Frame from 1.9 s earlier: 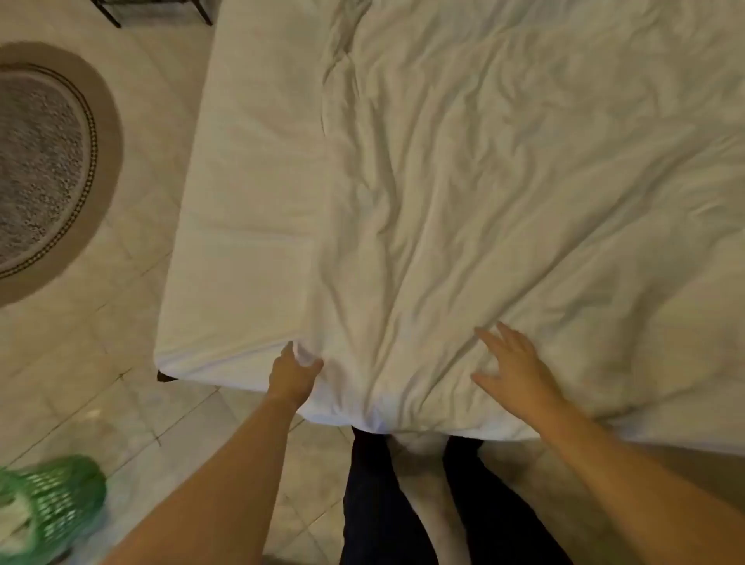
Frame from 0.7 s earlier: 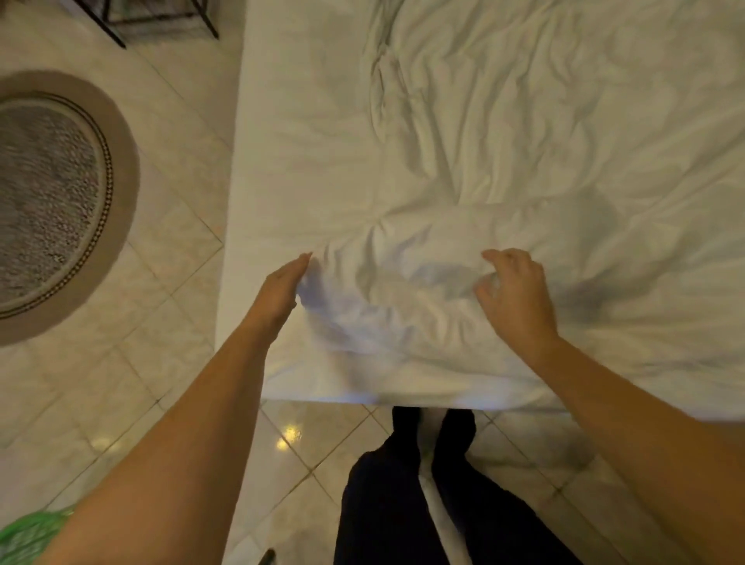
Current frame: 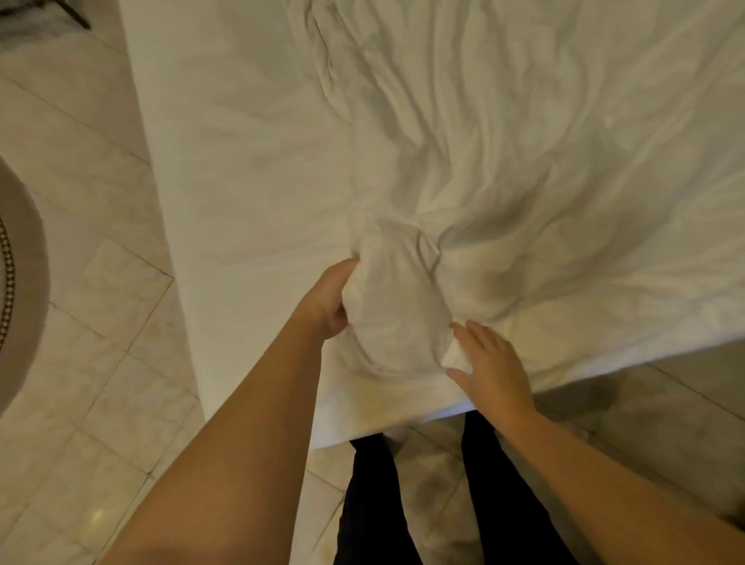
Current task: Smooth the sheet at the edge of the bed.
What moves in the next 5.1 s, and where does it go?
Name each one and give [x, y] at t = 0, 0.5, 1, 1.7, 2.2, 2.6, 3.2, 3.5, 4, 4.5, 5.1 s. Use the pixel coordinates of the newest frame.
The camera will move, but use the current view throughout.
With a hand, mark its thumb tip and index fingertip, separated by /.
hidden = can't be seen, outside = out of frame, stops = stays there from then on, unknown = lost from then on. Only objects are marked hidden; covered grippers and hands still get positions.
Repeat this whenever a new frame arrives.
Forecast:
white wrinkled top sheet: [524, 151] [534, 146] [505, 166] [520, 175] [496, 216] [461, 243] [430, 245] [423, 269] [486, 86] stops
left hand: [376, 259]/[385, 263] [385, 203]/[397, 210] [260, 217]/[257, 237] [308, 325]/[308, 325] [291, 398]/[280, 396] [294, 412]/[288, 403] [197, 462]/[188, 474] [237, 412]/[225, 381] [290, 427]/[279, 381] [378, 369]/[362, 333] [621, 271]/[595, 230]
right hand: [448, 372]/[456, 327] [471, 369]/[464, 350] [460, 384]/[450, 362] [446, 381]/[433, 363] [380, 410]/[399, 359] [381, 399]/[388, 379] [323, 454]/[322, 411] [361, 408]/[374, 365] [372, 440]/[376, 391] [507, 380]/[513, 341] outside

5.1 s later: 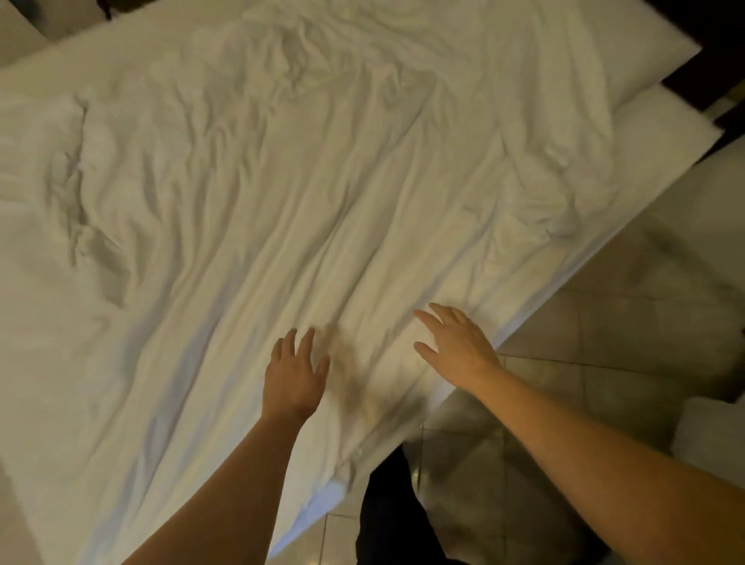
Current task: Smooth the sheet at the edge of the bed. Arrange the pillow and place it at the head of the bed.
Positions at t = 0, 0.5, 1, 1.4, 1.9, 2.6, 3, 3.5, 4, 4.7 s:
white pillow: [634, 41] [634, 41] [634, 41] [634, 41] [634, 41] [634, 41] [583, 4] outside outside outside
left hand: [326, 355]/[310, 328] [453, 251]/[433, 232] [556, 170]/[531, 156] [591, 79]/[567, 65] [627, 6]/[598, 6] [564, 10]/[528, 21] [580, 15]/[543, 21] [576, 11]/[554, 24] outside outside
right hand: [417, 338]/[419, 306] [558, 224]/[561, 201] [650, 138]/[650, 119] [651, 67]/[652, 53] [641, 6]/outside outside outside outside outside outside

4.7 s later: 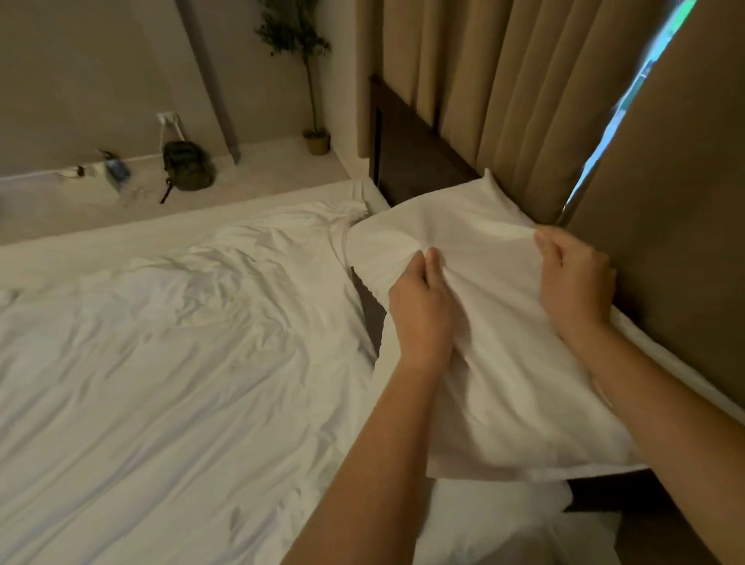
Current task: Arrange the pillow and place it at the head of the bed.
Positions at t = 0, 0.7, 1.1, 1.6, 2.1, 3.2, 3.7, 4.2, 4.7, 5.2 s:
white wrinkled top sheet: [186, 384] [186, 384] [186, 384] [186, 384] [186, 384] [276, 422] [316, 405] [384, 409] [376, 422] [342, 431]
white pillow: [495, 320] [229, 272] [141, 378] [147, 436] stops
left hand: [426, 251]/[439, 286] [88, 250]/[117, 243] outside/[24, 364] [114, 474]/[98, 454] [215, 451]/[211, 436] [322, 517]/[308, 497] [346, 509]/[344, 506] [438, 514]/[410, 487] [470, 523]/[450, 495] [363, 558]/[353, 543]
right hand: [545, 236]/[539, 228] [255, 231]/[257, 220] [127, 319]/[131, 310] [170, 445]/[171, 418] [311, 415]/[321, 389] [361, 424]/[366, 419] [473, 387]/[473, 386] [533, 446]/[537, 448] [573, 448]/[565, 443] [488, 483]/[479, 450]

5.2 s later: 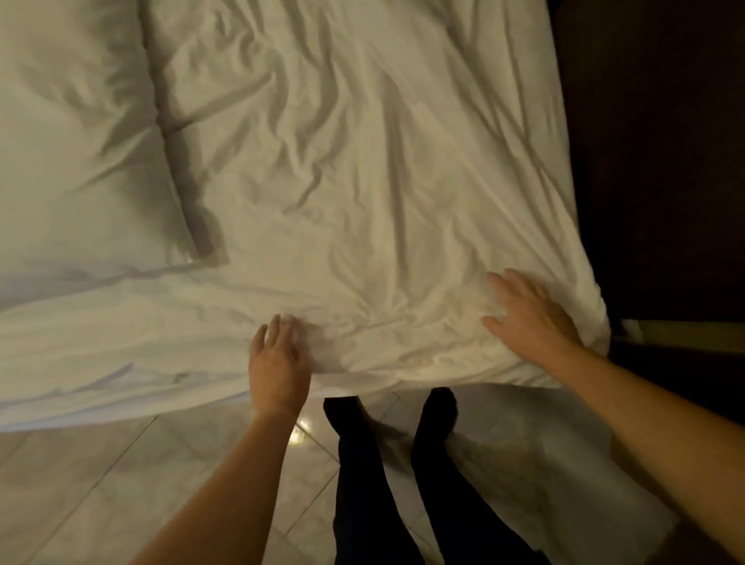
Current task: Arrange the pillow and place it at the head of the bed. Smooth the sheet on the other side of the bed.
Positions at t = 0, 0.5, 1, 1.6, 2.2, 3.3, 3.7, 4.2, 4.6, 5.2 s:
white wrinkled top sheet: [303, 198] [290, 221] [280, 232] [264, 237] [287, 251] outside stops
left hand: [295, 343]/[292, 325] [249, 404]/[249, 375] [234, 387]/[231, 386] [220, 389]/[223, 399] [238, 390]/[243, 377] [176, 387]/[168, 354] outside outside outside outside
right hand: [484, 316]/[491, 274] [386, 376]/[379, 335] [389, 352]/[386, 342] [400, 355]/[406, 352] [395, 374]/[394, 369] [307, 365]/[305, 323] [154, 359]/[170, 313] outside outside outside

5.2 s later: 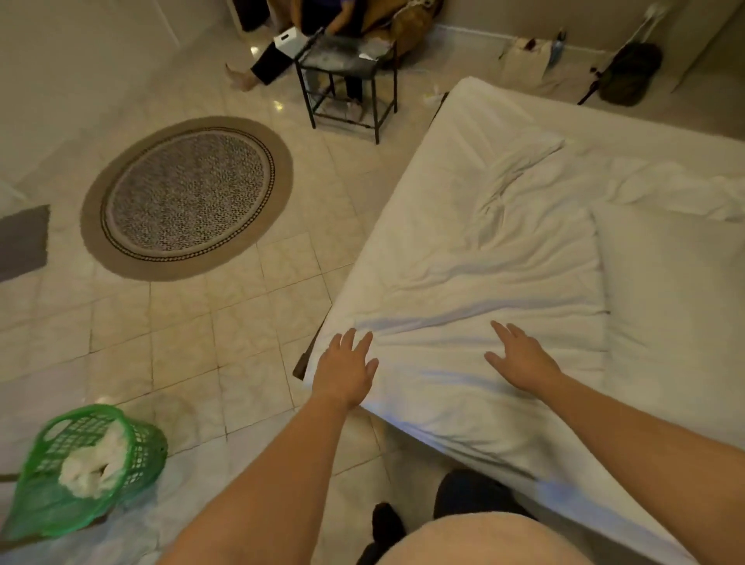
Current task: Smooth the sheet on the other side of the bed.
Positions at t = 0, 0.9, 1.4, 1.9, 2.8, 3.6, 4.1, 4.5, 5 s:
white wrinkled top sheet: [570, 315] [570, 315] [570, 315] [570, 315] [570, 315] [570, 315] [535, 288] [535, 252] [512, 201]
left hand: [374, 356]/[366, 330] [276, 189]/[288, 176] [262, 132]/[280, 126] [325, 79]/[341, 76] [438, 57]/[454, 61] [520, 124]/[539, 128] [521, 129]/[525, 129] [503, 94]/[505, 97] [458, 55]/[461, 65]
right hand: [486, 352]/[495, 322] [352, 231]/[379, 217] [321, 188]/[353, 184] [372, 143]/[399, 147] [444, 118]/[464, 131] [472, 173]/[487, 185] [468, 183]/[471, 186] [457, 147]/[458, 151] [438, 108]/[435, 112]

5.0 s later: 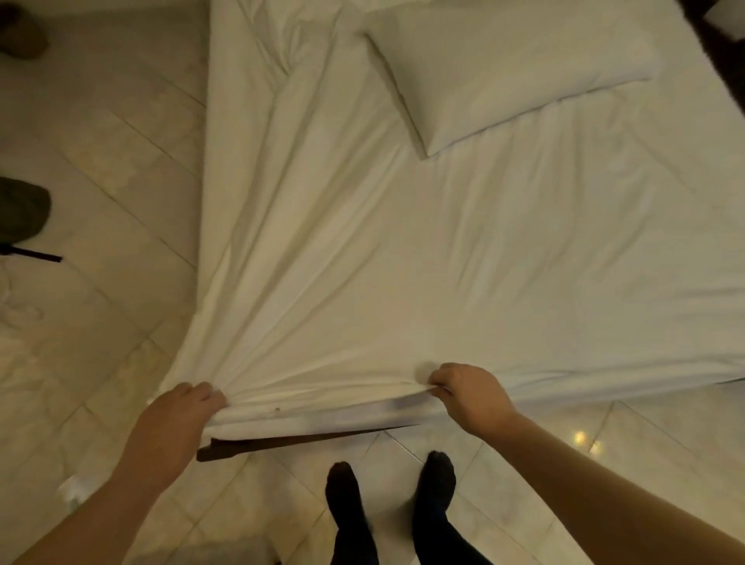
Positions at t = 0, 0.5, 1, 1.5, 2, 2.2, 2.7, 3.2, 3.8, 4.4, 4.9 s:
white wrinkled top sheet: [477, 210] [442, 233] [423, 233] [467, 189] stops
left hand: [180, 447]/[218, 420] [141, 483]/[176, 460] [204, 429]/[203, 423] [251, 414]/[232, 369] [241, 391]/[229, 356] [222, 371]/[215, 336] [177, 320]/[175, 286] [90, 208]/[114, 183] outside/[21, 59] outside outside
right hand: [431, 385]/[432, 391] [382, 416]/[382, 424] [362, 404]/[372, 412] [354, 426]/[358, 373] [336, 396]/[355, 358] [328, 372]/[353, 334] [301, 344]/[334, 307] [199, 276]/[255, 260] [89, 180]/[162, 175] [93, 16]/[155, 31] outside

